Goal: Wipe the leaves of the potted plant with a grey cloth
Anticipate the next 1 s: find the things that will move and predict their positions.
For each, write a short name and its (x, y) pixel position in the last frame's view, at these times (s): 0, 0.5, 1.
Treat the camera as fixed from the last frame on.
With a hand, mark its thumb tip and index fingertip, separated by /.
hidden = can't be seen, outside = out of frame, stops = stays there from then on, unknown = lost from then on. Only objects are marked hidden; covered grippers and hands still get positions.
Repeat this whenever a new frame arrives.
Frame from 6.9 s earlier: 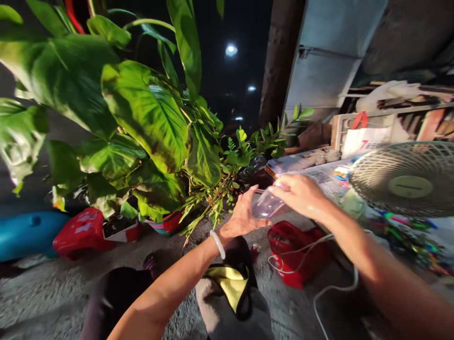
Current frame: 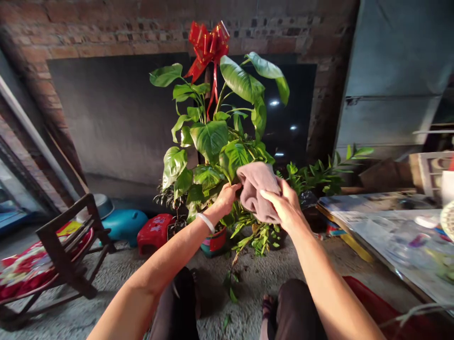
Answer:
grey cloth: (259, 191) (258, 197) (292, 177)
left hand: (244, 184)/(241, 183) (247, 200)/(244, 197) (261, 195)/(262, 193)
right hand: (260, 189)/(266, 175) (260, 195)/(264, 183) (290, 182)/(298, 172)

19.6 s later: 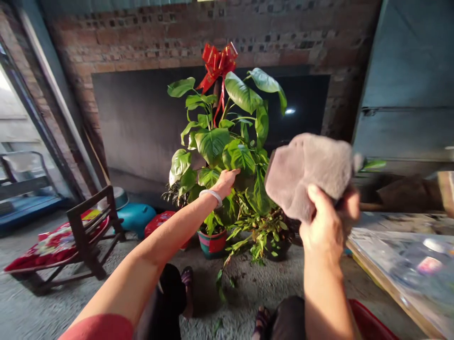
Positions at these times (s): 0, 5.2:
grey cloth: (309, 176) (290, 238)
left hand: (242, 170)/(240, 171) (235, 246)/(237, 235)
right hand: (307, 183)/(323, 173) (298, 238)/(294, 237)

